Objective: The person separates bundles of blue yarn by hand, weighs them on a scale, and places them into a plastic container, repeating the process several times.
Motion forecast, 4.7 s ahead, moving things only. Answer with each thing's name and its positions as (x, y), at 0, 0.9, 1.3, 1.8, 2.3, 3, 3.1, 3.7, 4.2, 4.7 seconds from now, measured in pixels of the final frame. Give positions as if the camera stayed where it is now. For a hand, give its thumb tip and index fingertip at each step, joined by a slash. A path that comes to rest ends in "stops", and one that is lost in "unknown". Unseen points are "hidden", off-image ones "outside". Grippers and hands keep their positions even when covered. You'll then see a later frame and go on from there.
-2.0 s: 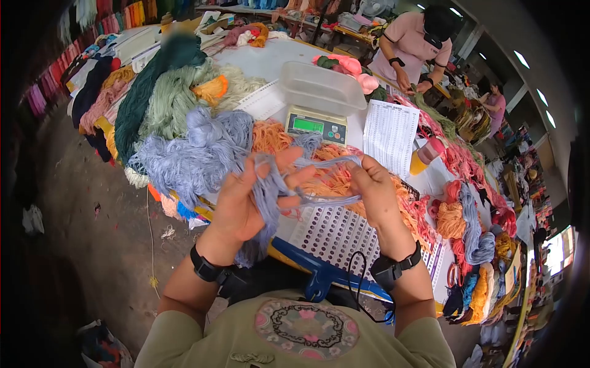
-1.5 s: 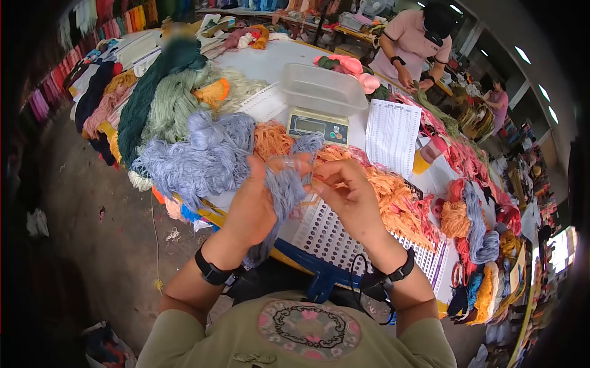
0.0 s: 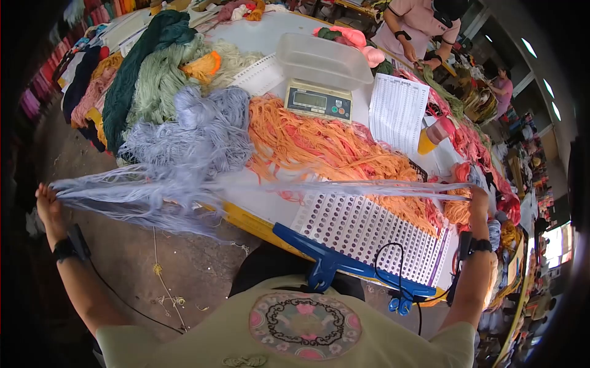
small light blue yarn bundle: (129, 195) (213, 195) (211, 195) (208, 205) (271, 193) (214, 209) (204, 233) (177, 288) (195, 245) (201, 217)
thin bunch of light blue yarn strands: (378, 189) (378, 27) (335, 64) (339, 72) (339, 72) (339, 72) (339, 72) (339, 72) (338, 69) (325, 78)
left hand: (42, 185)/(44, 186) (248, 184)/(254, 192) (247, 184)/(252, 192) (246, 176)/(259, 177) (263, 169)/(285, 162) (170, 183)/(175, 198) (159, 228)/(164, 237) (148, 265)/(155, 268) (154, 239)/(163, 246) (170, 194)/(206, 185)

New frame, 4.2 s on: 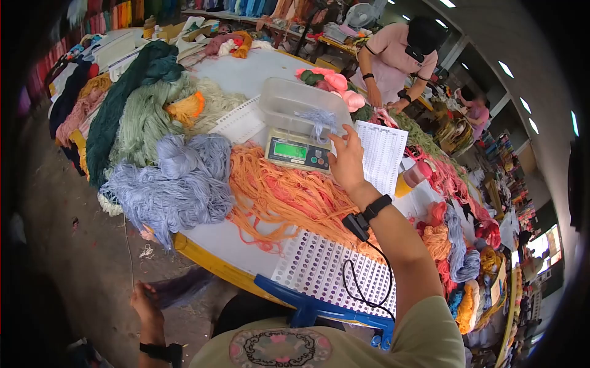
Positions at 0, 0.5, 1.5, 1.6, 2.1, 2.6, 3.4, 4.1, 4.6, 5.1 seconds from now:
small light blue yarn bundle: (177, 289) (189, 276) (239, 271) (240, 272) (224, 274) (230, 270) (190, 278) (172, 320) (162, 262) (169, 256)
thick light blue yarn skein: (173, 171) (173, 171) (173, 171) (173, 171) (173, 171) (173, 171) (173, 171) (173, 171) (173, 171) (168, 186)
thin bunch of light blue yarn strands: (320, 121) (309, 140) (255, 209) (255, 208) (257, 213) (257, 203) hidden hidden hidden hidden
wisp of light blue yarn strands: hidden hidden hidden hidden hidden hidden (294, 138) (345, 80) (318, 122) (315, 128)
left hand: (136, 281)/(145, 288) (158, 253)/(192, 245) (219, 240)/(249, 239) (221, 243)/(249, 242) (189, 234)/(222, 237) (188, 236)/(227, 243) (153, 278)/(160, 300) (138, 305)/(147, 316) (129, 251)/(143, 281) (206, 227)/(209, 248)
right hand: (333, 156)/(332, 138) (295, 166)/(295, 169) (254, 254)/(253, 251) (255, 252)/(255, 249) (312, 203)/(304, 205) (259, 281)/(260, 282) (405, 52)/(386, 55) (362, 4)/(358, 6) (293, 142)/(296, 132) (167, 161)/(162, 138)

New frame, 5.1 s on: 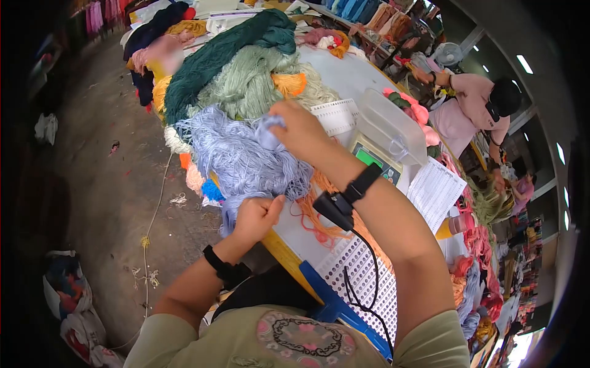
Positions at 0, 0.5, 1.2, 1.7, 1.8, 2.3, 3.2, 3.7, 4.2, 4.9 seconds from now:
small light blue yarn bundle: (230, 213) (225, 225) (281, 134) (361, 263) (332, 253) (307, 249) (292, 246) (291, 267) hidden hidden
thick light blue yarn skein: (258, 147) (472, 109) (412, 296) (434, 316) (434, 316) (434, 316) (426, 296) (430, 269) (406, 281) (421, 301)
large loose light blue yarn hank: (258, 173) (258, 173) (258, 173) (394, 253) (454, 276) (528, 295) (473, 305) stops
left hand: (282, 199)/(274, 220) (278, 205)/(274, 222) (273, 157)/(277, 138) (377, 211)/(385, 176) (344, 195)/(348, 177) (324, 214)/(324, 219) (275, 199)/(283, 186) (352, 274)/(359, 248) (375, 254)/(378, 247) (394, 279)/(406, 253)

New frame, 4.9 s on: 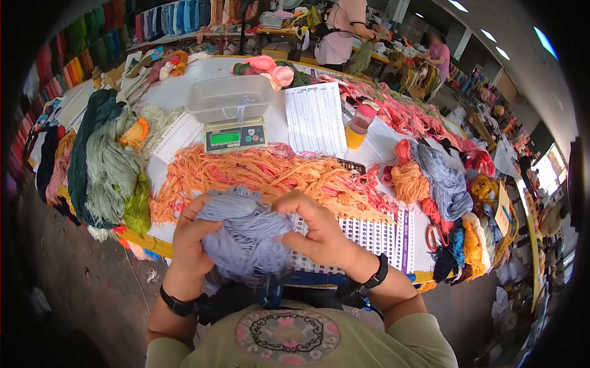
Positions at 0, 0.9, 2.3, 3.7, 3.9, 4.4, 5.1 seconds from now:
thick light blue yarn skein: (245, 235) (249, 232) (284, 244) (57, 226) (42, 257) (115, 261) (111, 236)
left hand: (226, 227)/(226, 197) (250, 232)/(250, 214) (208, 239)/(217, 236) unknown
right hand: (284, 234)/(276, 211) (267, 233)/(257, 193) (354, 206)/(322, 183) (218, 269)/(182, 252) (220, 271)/(189, 267) (140, 273)/(140, 270) (148, 218)/(151, 215)

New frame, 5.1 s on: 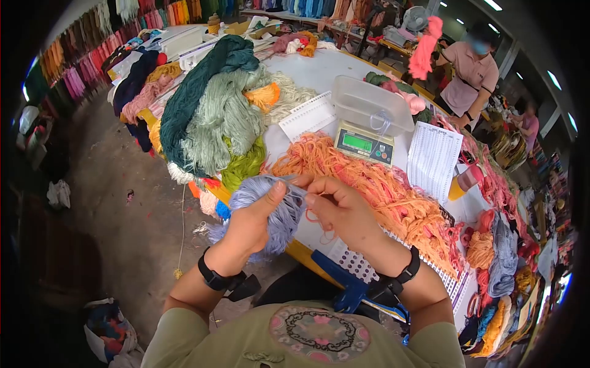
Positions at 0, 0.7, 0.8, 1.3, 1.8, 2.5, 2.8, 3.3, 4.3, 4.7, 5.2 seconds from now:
thick light blue yarn skein: (265, 212) (263, 224) (260, 240) (235, 275) (205, 256) (273, 207) (275, 216) (266, 208) (232, 278) (191, 294) (212, 251)
left hand: (285, 185)/(304, 177) (260, 218)/(277, 218) (240, 241)/(252, 248) (201, 279)/(201, 284) (190, 232)/(198, 241) (288, 198)/(300, 186) (290, 193)/(301, 191) (292, 203)/(284, 198) (193, 277)/(193, 281) (174, 264)/(177, 268) (179, 239)/(184, 245)
right hand: (305, 203)/(307, 200) (322, 196)/(320, 206) (361, 153)/(350, 163) outside (384, 133)/(385, 125) (294, 214)/(296, 209) (307, 207)/(305, 208) (299, 204)/(300, 204) (415, 4)/(410, 5) (384, 115)/(385, 112) (382, 138)/(382, 124)

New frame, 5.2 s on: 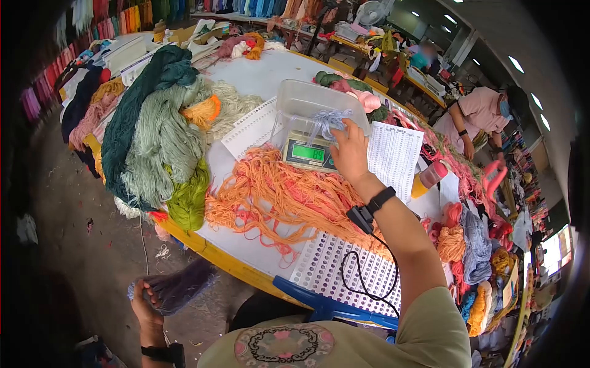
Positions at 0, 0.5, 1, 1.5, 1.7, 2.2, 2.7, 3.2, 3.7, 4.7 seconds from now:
thick light blue yarn skein: (173, 288) (206, 274) (242, 265) (244, 267) (245, 265) (246, 260) (223, 288) (160, 261) (174, 245) (233, 248)
wisp of light blue yarn strands: (330, 122) (291, 147) (274, 217) (267, 221) (270, 215) (266, 214) hidden hidden hidden hidden
left hand: (139, 281)/(144, 286) (175, 245)/(216, 240) (226, 237)/(272, 226) (250, 240)/(270, 230) (253, 238)/(270, 226) (270, 247)/(278, 235) (151, 251)/(174, 262) (54, 211)/(55, 223) (82, 204)/(88, 217) (269, 251)/(268, 242)
right hand: (335, 147)/(335, 133) (274, 187)/(278, 184) (295, 255)/(295, 248) (284, 246)/(281, 247) (277, 245)/(275, 246) (287, 247)/(287, 248) (348, 236)/(344, 246) (433, 218)/(430, 225) (456, 210)/(457, 212) (350, 250)/(350, 246)

